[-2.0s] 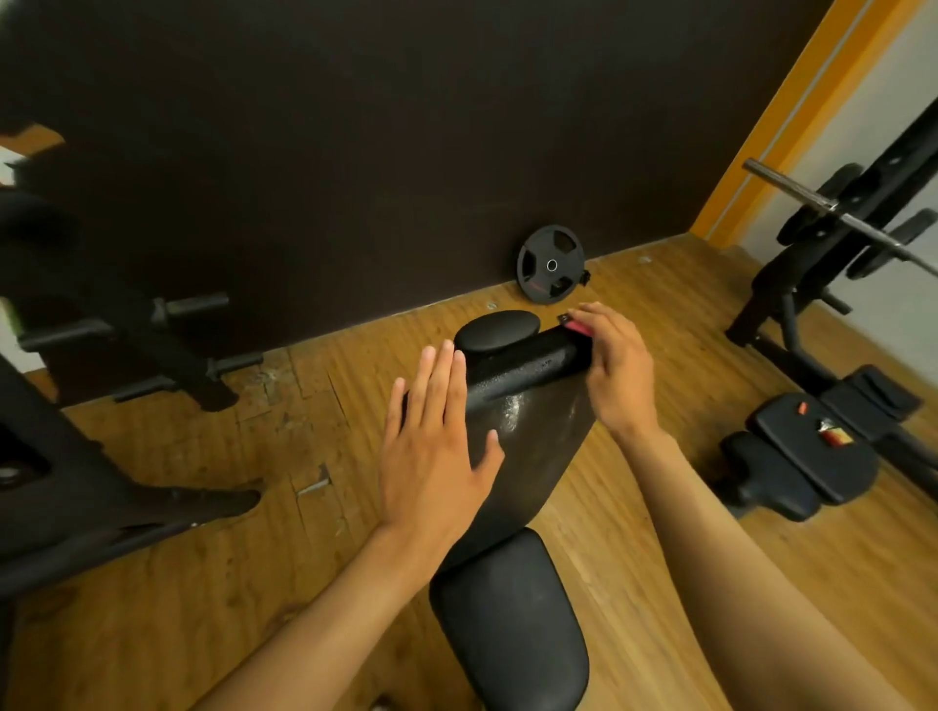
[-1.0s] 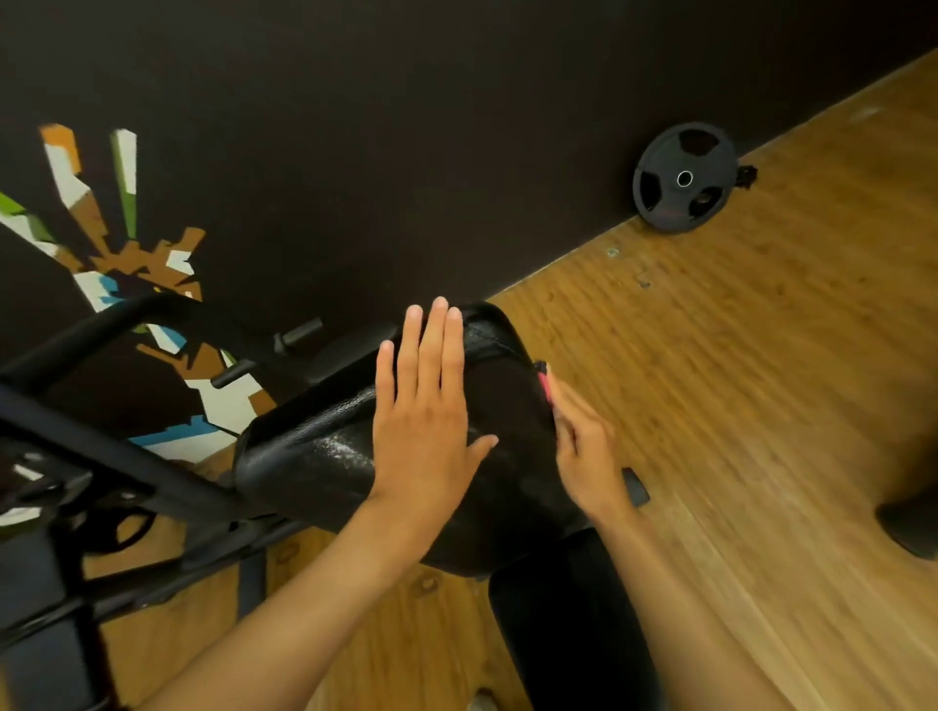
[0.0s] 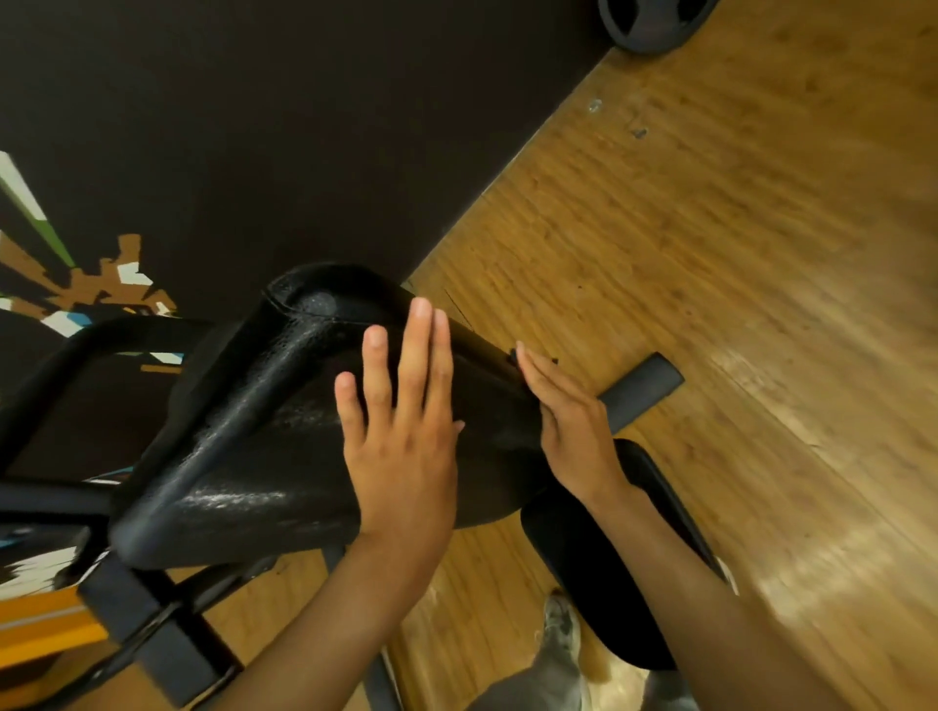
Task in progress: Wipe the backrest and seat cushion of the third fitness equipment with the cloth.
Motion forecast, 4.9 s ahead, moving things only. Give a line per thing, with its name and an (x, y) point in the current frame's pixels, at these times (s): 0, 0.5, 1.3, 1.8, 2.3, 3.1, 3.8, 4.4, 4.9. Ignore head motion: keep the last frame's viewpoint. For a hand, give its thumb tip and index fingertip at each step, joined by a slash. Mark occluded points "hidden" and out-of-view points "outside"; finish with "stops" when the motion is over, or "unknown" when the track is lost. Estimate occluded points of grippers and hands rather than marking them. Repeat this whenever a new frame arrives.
pink and black cloth: (516, 356) (577, 397) (566, 387) (418, 303) (450, 320) (488, 340) (501, 342) (517, 353) (528, 362)
left hand: (444, 415)/(419, 314) (450, 416)/(425, 317) (445, 421)/(425, 315) (420, 439)/(336, 332) (412, 440)/(337, 334) (417, 430)/(336, 330) (450, 428)/(382, 338) (446, 415)/(390, 341) (442, 430)/(391, 335)
right hand: (548, 399)/(527, 346) (606, 432)/(584, 394) (590, 419)/(572, 378) (443, 328)/(425, 251) (441, 317)/(409, 256) (530, 384)/(491, 320) (543, 397)/(514, 340) (619, 448)/(602, 417) (564, 407)/(536, 361)

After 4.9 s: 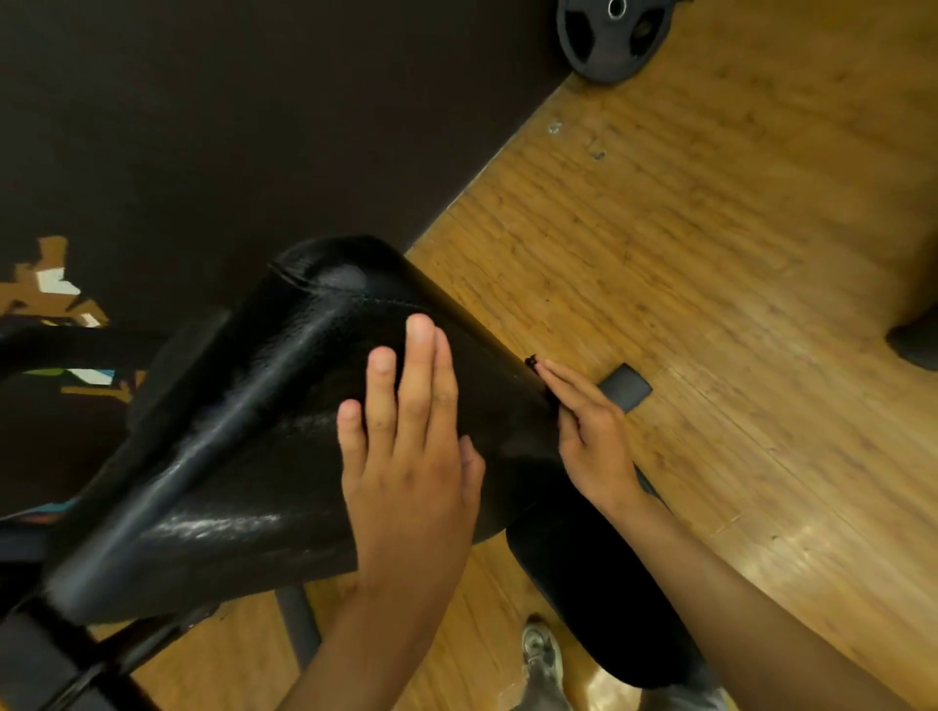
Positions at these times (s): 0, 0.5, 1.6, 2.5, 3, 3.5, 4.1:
pink and black cloth: (532, 364) (373, 221) (424, 249) (579, 409) (536, 371) (347, 222) (131, 466)
left hand: (456, 435)/(420, 321) (419, 431)/(344, 303) (429, 415)/(352, 316) (505, 435)/(458, 346) (507, 461)/(458, 349) (414, 466)/(229, 343) (142, 597)/outside
right hand: (569, 410)/(541, 362) (448, 290)/(403, 204) (497, 330)/(456, 262) (611, 447)/(585, 411) (577, 410)/(543, 366) (431, 299)/(365, 214) (218, 470)/(78, 445)

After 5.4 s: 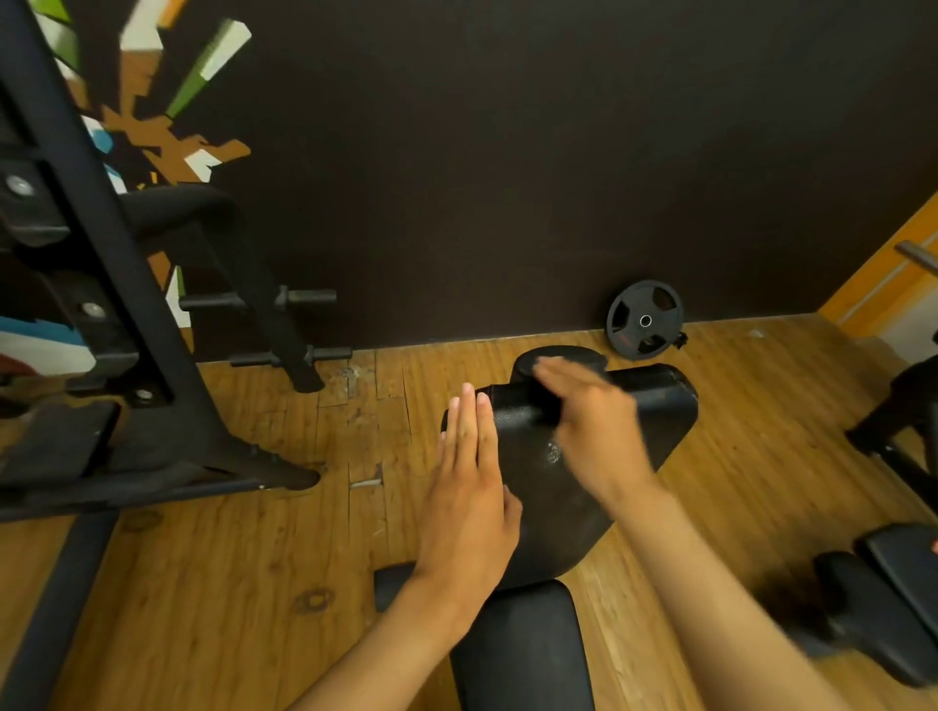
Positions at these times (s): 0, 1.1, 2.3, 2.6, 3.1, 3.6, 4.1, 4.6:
pink and black cloth: (542, 388) (530, 385) (478, 406) (497, 405) (489, 399) (456, 405) (438, 411) (451, 462)
left hand: (508, 478)/(473, 393) (496, 478)/(477, 392) (481, 484)/(444, 400) (482, 440)/(450, 369) (509, 432)/(504, 392) (456, 438)/(466, 379) (459, 448)/(455, 397) (450, 492)/(431, 447)
right hand: (577, 416)/(542, 365) (572, 415)/(535, 365) (515, 422)/(470, 387) (499, 411)/(479, 352) (549, 429)/(525, 380) (500, 445)/(482, 382) (493, 453)/(475, 388) (489, 460)/(458, 406)

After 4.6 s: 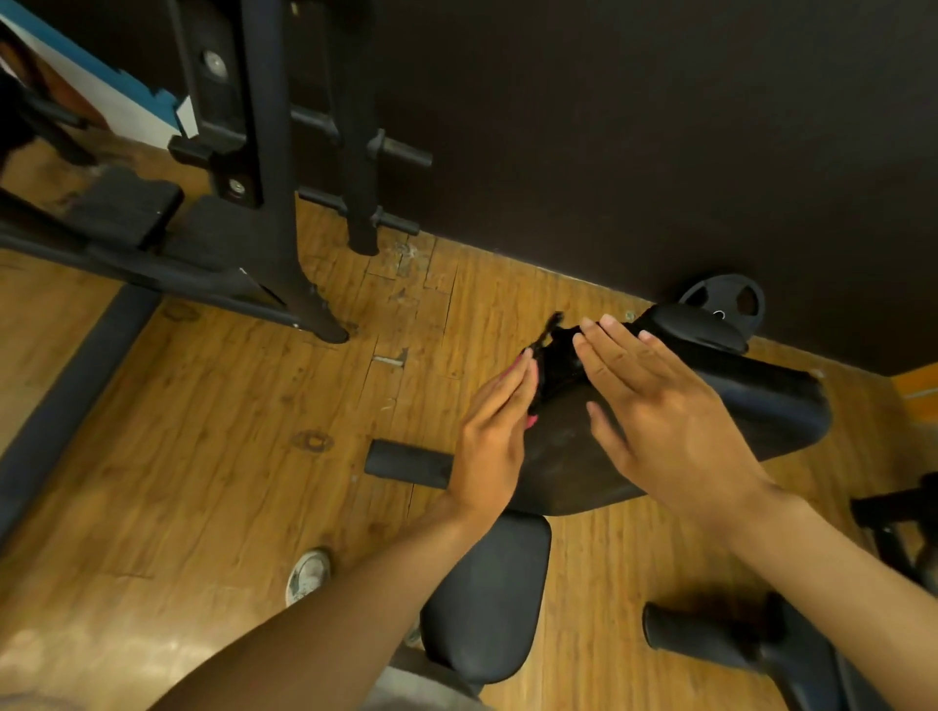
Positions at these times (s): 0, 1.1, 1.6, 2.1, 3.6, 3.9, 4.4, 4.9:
pink and black cloth: (539, 384) (504, 417) (466, 455) (450, 486) (529, 367) (502, 416) (495, 402) (449, 459)
left hand: (524, 412)/(527, 361) (503, 433)/(500, 401) (464, 474)/(459, 441) (446, 492)/(444, 467) (527, 398)/(529, 351) (493, 422)/(493, 397) (499, 439)/(491, 404) (451, 491)/(447, 457)
right hand: (596, 401)/(587, 333) (512, 433)/(500, 366) (492, 461)/(488, 400) (469, 471)/(472, 418) (577, 417)/(578, 340) (524, 421)/(546, 356) (504, 448)/(493, 385) (465, 482)/(463, 430)

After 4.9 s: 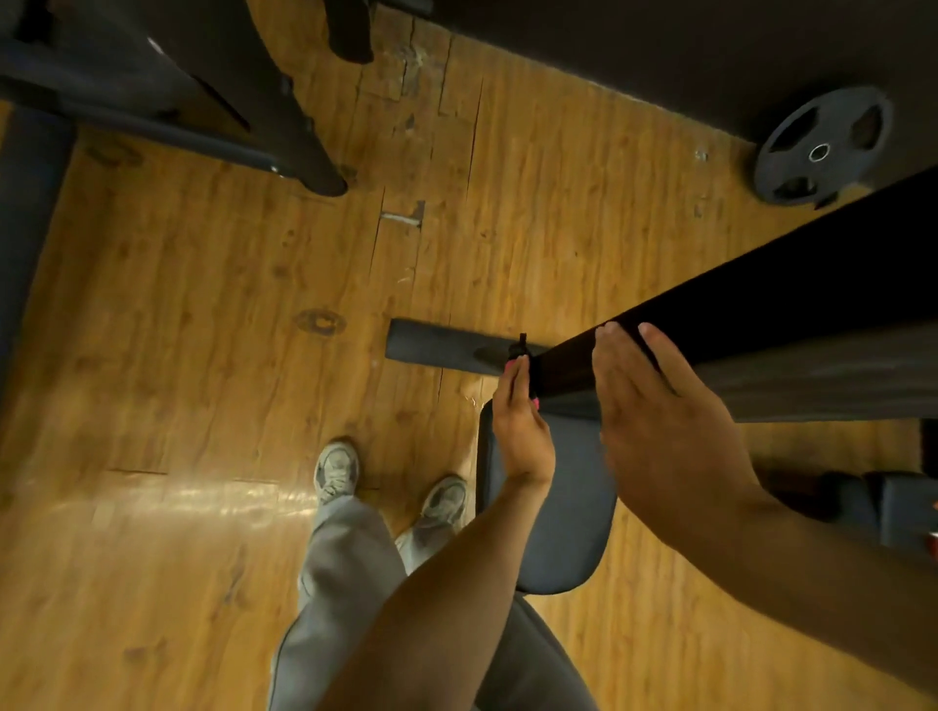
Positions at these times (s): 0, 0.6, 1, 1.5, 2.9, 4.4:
pink and black cloth: (522, 362) (602, 329) outside (916, 179) (543, 368) outside
left hand: (525, 404)/(519, 359) (608, 369)/(611, 318) outside (900, 281)/(893, 185) (544, 402)/(541, 363) unknown
right hand: (592, 423)/(594, 339) (722, 372)/(735, 251) outside outside (627, 395)/(646, 293) outside

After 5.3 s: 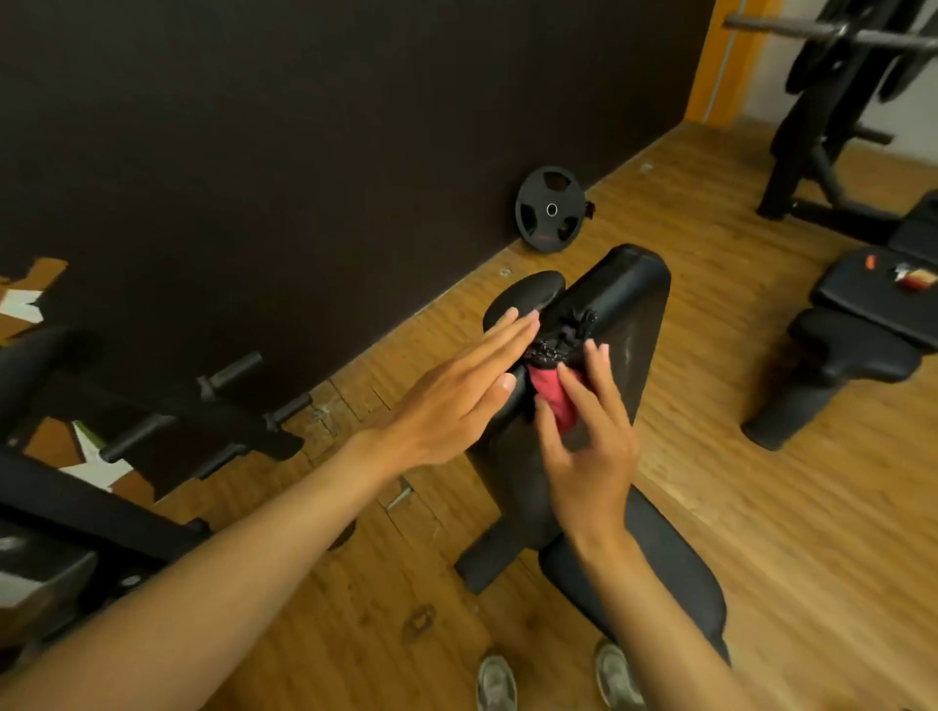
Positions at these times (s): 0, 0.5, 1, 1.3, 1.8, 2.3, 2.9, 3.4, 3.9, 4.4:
pink and black cloth: (554, 384) (498, 439) (504, 441) (596, 347) (625, 333) (606, 362) (627, 302) (623, 322) (649, 349) (653, 315)
left hand: (505, 367)/(531, 317) (511, 365)/(537, 326) (559, 361)/(582, 321) (562, 355)/(581, 318) (597, 350)/(616, 296) (577, 347)/(607, 292) stops
right hand: (541, 402)/(565, 363) (476, 460)/(490, 425) (482, 453)/(500, 421) (587, 361)/(613, 329) (618, 335)/(639, 308) (601, 358)/(627, 329) (625, 315)/(652, 281) (624, 346)/(640, 309) (639, 364)/(659, 334) (647, 330)/(669, 297)

